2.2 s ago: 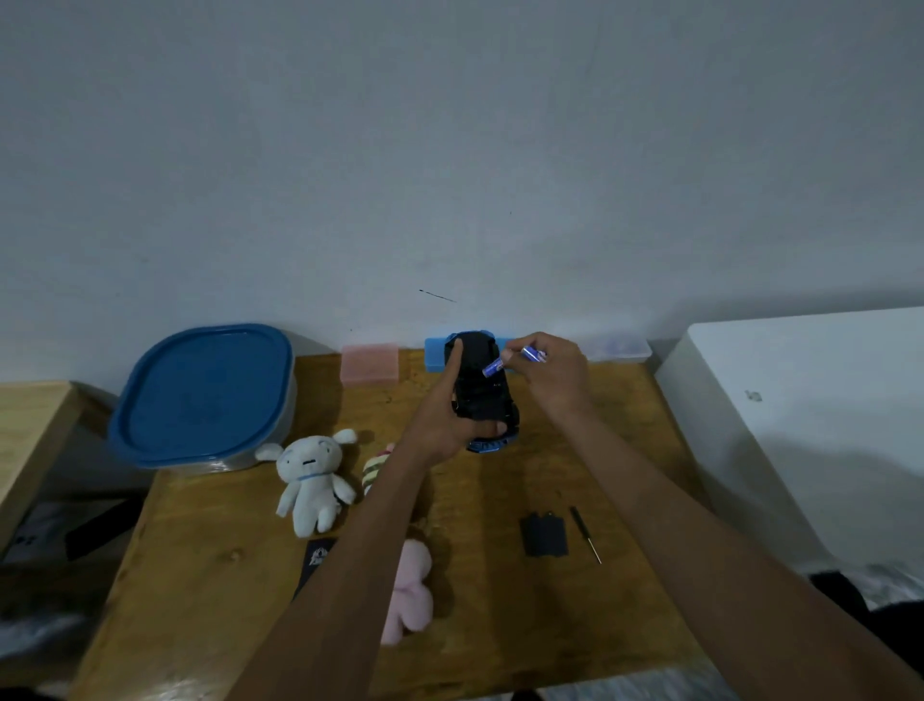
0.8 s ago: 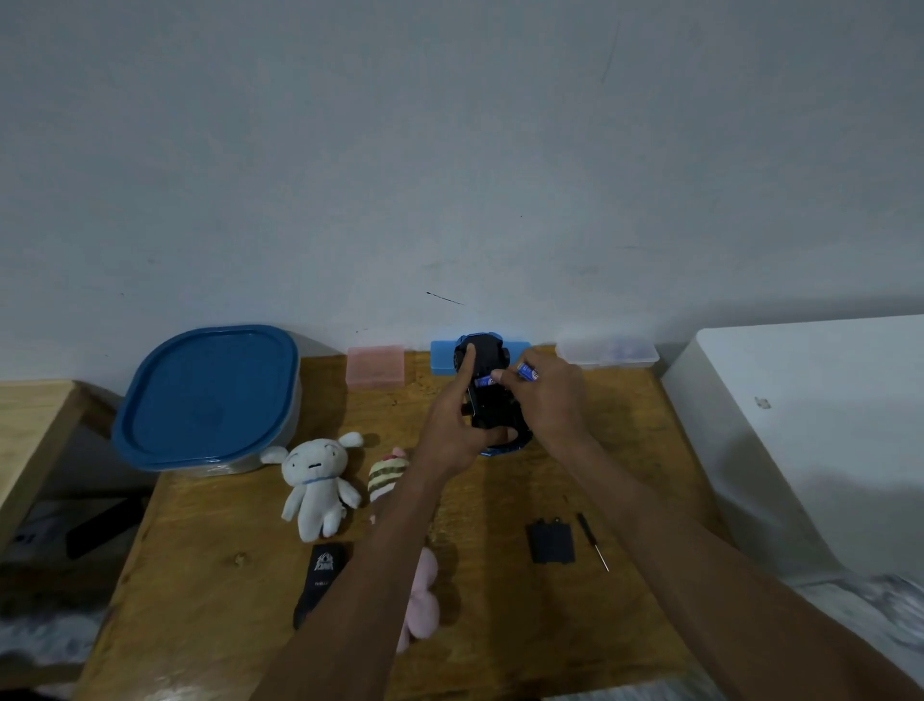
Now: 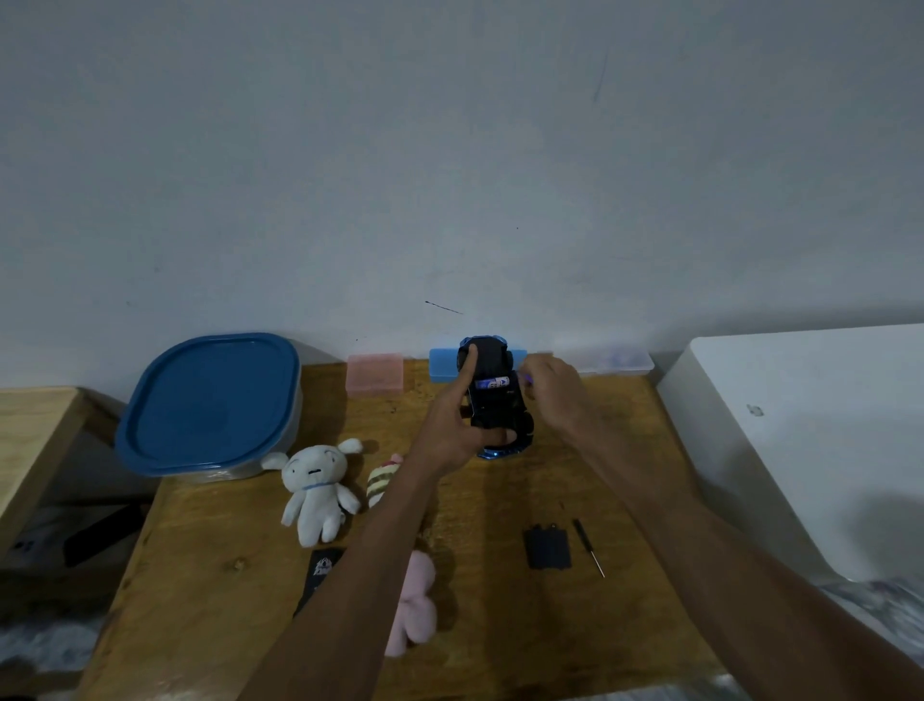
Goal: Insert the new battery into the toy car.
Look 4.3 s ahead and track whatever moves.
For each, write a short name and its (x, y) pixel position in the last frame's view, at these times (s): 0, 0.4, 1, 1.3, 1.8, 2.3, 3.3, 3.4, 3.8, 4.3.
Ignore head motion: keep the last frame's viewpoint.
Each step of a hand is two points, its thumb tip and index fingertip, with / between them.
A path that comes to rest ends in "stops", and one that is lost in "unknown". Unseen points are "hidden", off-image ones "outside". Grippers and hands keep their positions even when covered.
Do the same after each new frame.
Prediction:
blue toy car: (495, 396) (490, 404) (488, 412) (488, 416) (491, 422) (490, 411) (483, 397) (484, 398) (483, 400) (494, 400)
purple AA battery: (492, 383) (487, 390) (483, 397) (482, 400) (484, 398) (487, 396) (483, 382) (484, 383) (484, 387) (494, 388)
purple AA battery: (517, 381) (515, 382) (501, 398) (499, 401) (485, 415) (488, 407) (481, 394) (483, 395) (486, 399) (497, 400)
purple AA battery: (535, 379) (539, 377) hidden hidden hidden hidden (499, 394) (501, 395) (489, 409) (500, 413)
left hand: (510, 439)/(476, 347) (507, 442)/(469, 355) (505, 455)/(476, 366) (497, 461)/(473, 372) (501, 468)/(481, 379) (496, 458)/(478, 367) (494, 445)/(468, 354) (496, 446)/(470, 354) (498, 447)/(470, 354) (504, 453)/(478, 361)
right hand: (523, 363)/(527, 389) (507, 371)/(510, 371) (489, 407)/(492, 392) (488, 405)/(491, 392) (492, 412)/(480, 399) (497, 404)/(487, 392) (502, 385)/(515, 379) (501, 387)/(515, 386) (496, 400)/(508, 405) (530, 390)/(530, 405)

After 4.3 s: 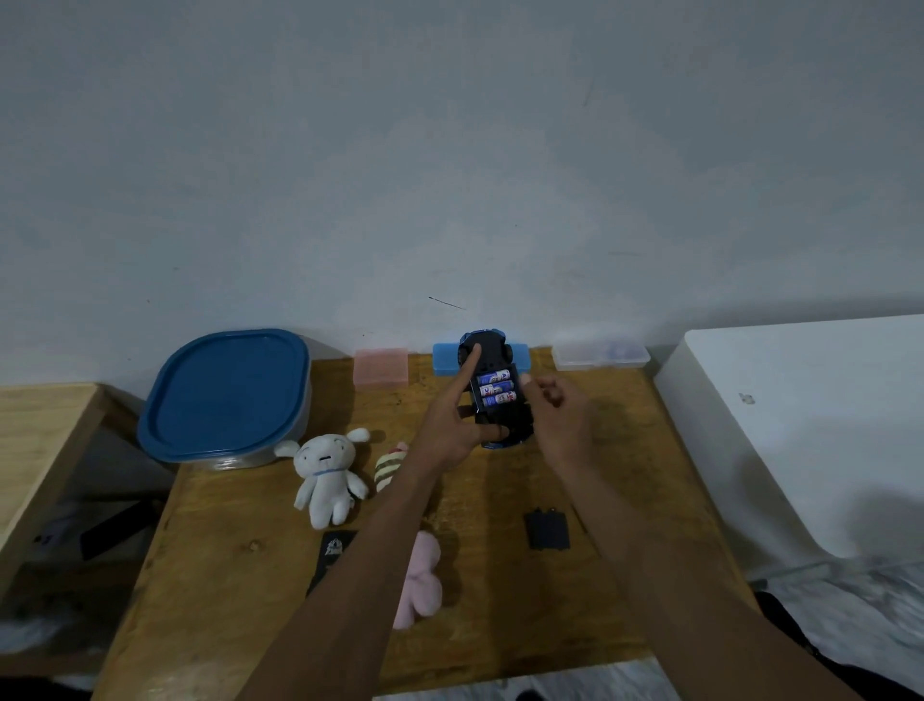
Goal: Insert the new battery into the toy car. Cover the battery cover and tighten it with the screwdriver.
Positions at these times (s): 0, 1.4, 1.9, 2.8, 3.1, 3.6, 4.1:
blue toy car: (494, 387) (493, 415) (481, 417) (488, 414) (491, 412) (501, 413) (506, 431)
purple AA battery: (494, 376) (492, 406) hidden hidden hidden hidden hidden
purple AA battery: (497, 387) (493, 417) hidden hidden hidden hidden hidden
purple AA battery: (500, 399) (494, 426) hidden hidden hidden hidden hidden
black battery cover: (546, 529) (533, 398) (479, 414) (485, 416) (486, 416) (500, 418) (507, 436)
small black screwdriver: (584, 529) (584, 529) (584, 529) (584, 529) (584, 529) (584, 529) (575, 510)
left hand: (503, 437)/(479, 351) (494, 466)/(484, 379) (478, 465)/(473, 381) (486, 466)/(485, 389) (489, 463)/(489, 392) (501, 463)/(499, 393) (508, 480)/(503, 407)
right hand: (528, 378)/(528, 392) (552, 379)/(552, 373) (496, 395)/(494, 388) (497, 392)/(499, 387) (501, 388)/(519, 384) (575, 478)/(575, 488) (574, 489)/(578, 486)

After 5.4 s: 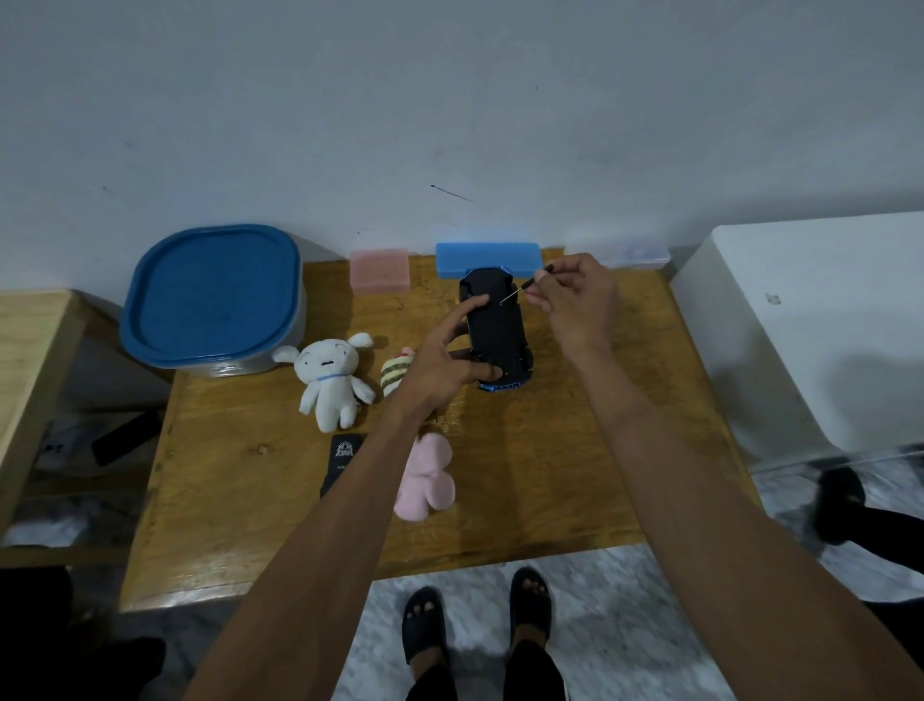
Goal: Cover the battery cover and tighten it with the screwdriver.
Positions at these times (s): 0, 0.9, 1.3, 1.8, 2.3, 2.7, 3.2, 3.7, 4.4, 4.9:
blue toy car: (495, 328) (492, 327) (494, 328) (497, 333) (496, 327) (504, 330) (518, 333) (517, 330) (534, 338) (537, 348)
black battery cover: (495, 328) (492, 327) (494, 328) (497, 333) (498, 328) (505, 330) (520, 332) (518, 329) (537, 335) (544, 345)
small black screwdriver: (525, 285) (524, 285) (521, 283) (511, 284) (513, 272) (523, 278) (533, 273) (534, 274) (593, 253) (639, 265)
left hand: (497, 379)/(489, 303) (493, 378)/(485, 299) (495, 377)/(488, 300) (500, 384)/(489, 307) (500, 379)/(488, 303) (507, 380)/(494, 304) (519, 385)/(509, 305) (519, 380)/(507, 303) (543, 368)/(531, 293) (541, 375)/(544, 294)
right hand: (543, 275)/(549, 270) (543, 276)/(549, 271) (534, 269)/(541, 268) (517, 272)/(515, 258) (519, 267)/(523, 249) (522, 262)/(539, 264) (531, 256)/(547, 259) (534, 262)/(546, 250) (587, 237)/(600, 224) (631, 251)/(644, 238)

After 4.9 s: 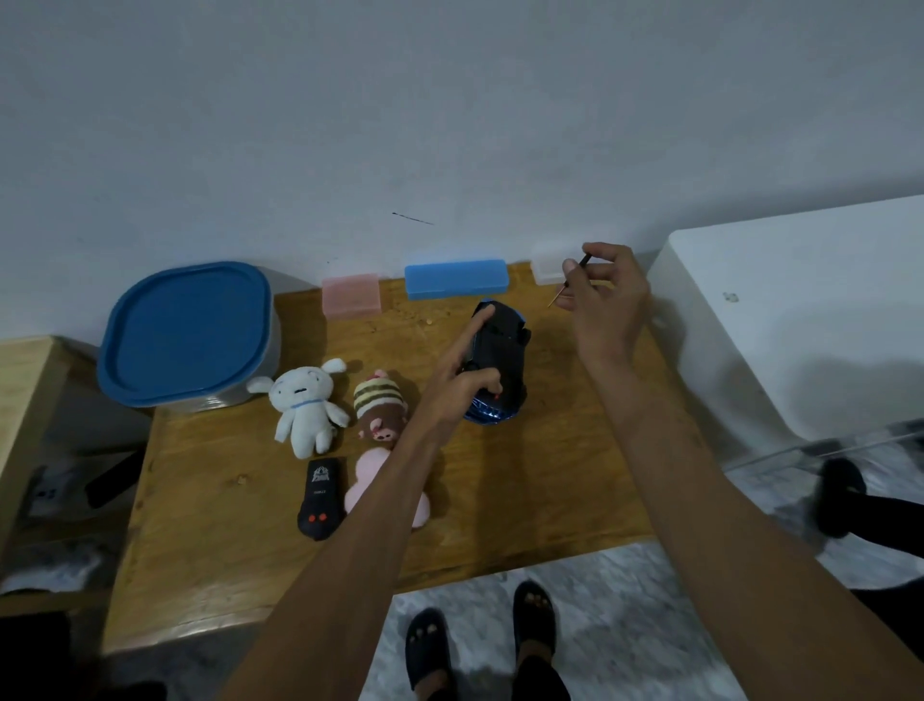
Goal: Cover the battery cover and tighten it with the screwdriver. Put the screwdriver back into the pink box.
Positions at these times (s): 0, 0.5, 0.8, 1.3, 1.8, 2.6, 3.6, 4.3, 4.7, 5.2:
blue toy car: (495, 361) (493, 362) (492, 369) (503, 379) (499, 403) (516, 388) stops
small black screwdriver: (570, 278) (578, 288) (586, 284) (585, 287) (571, 299) (389, 277) (354, 284) (356, 268) (359, 298) (357, 299)
left hand: (500, 388)/(497, 309) (510, 355)/(494, 310) (527, 359)/(486, 311) (529, 375)/(496, 327) (541, 393)/(501, 355) (352, 296)/(337, 283) (327, 309)/(324, 278) (327, 312)/(304, 249) stops
right hand: (574, 264)/(585, 251) (580, 274)/(590, 262) (588, 271)/(599, 257) (589, 273)/(598, 264) (572, 297)/(579, 302) (399, 288)/(392, 282) (366, 290)/(361, 281) (353, 270)/(358, 264) (356, 293)/(365, 288) (362, 257)/(362, 245)

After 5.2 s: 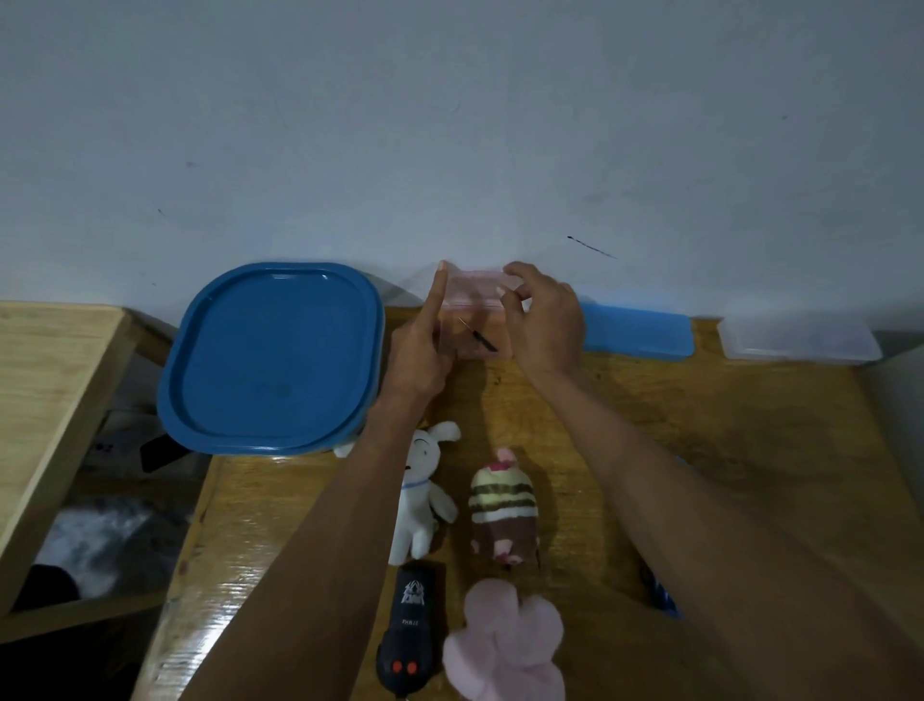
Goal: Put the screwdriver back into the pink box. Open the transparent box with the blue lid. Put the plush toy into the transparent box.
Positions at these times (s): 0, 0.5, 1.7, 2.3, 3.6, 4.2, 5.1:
large blue lid: (273, 358) (273, 358) (278, 359) (278, 354) (252, 628) (241, 643) (241, 643)
white dog plush: (417, 489) (417, 489) (417, 489) (417, 489) (417, 489) (417, 489) (441, 450)
striped cake plush: (504, 510) (504, 510) (504, 510) (504, 510) (504, 510) (504, 510) (528, 460)
left hand: (449, 342)/(433, 264) (472, 334)/(445, 295) (262, 303)/(232, 278) (246, 369)/(201, 332) (231, 661)/(169, 590) (365, 592)/(329, 495) (446, 501)/(448, 425)
right hand: (508, 287)/(510, 269) (507, 335)/(502, 330) (331, 334)/(359, 307) (312, 361)/(369, 296) (296, 658)/(351, 552) (409, 535)/(438, 475) (499, 495)/(542, 417)

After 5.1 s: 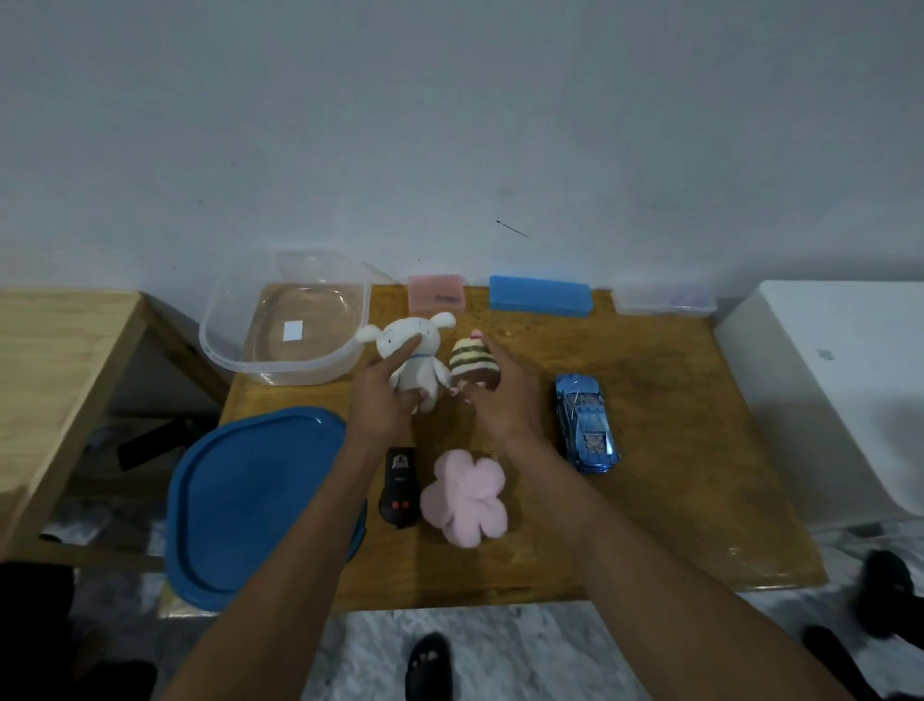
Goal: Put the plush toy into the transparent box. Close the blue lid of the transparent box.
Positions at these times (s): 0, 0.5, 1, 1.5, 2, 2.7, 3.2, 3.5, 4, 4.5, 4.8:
white dog plush: (413, 360) (297, 247) (276, 294) (285, 304) (278, 300) stops
striped cake plush: (474, 363) (363, 239) (323, 286) (322, 289) (328, 294) stops
pink flower plush: (463, 497) (463, 497) (463, 497) (463, 497) (463, 497) (460, 490) (364, 340) (300, 291) (301, 324) (308, 331) (308, 331)
black remote control: (400, 486) (400, 486) (400, 486) (400, 486) (400, 486) (406, 484) (312, 355) (244, 300) (268, 344) (255, 341) (255, 341)
left hand: (418, 394)/(418, 340) (304, 289)/(292, 227) (271, 321)/(270, 273) (288, 313)/(263, 265) (358, 386)/(347, 362) (425, 508)/(411, 447) (330, 378)/(314, 321) (265, 324)/(246, 278) (271, 331)/(276, 298) (235, 329)/(220, 296) (199, 427)/(174, 404)
right hand: (455, 383)/(481, 329) (344, 261)/(365, 202) (308, 296)/(323, 257) (305, 289)/(331, 252) (407, 363)/(426, 333) (442, 494)/(461, 436) (342, 340)/(377, 281) (287, 290)/(316, 240) (314, 307)/(306, 295) (311, 301)/(313, 274) (314, 380)/(320, 355)

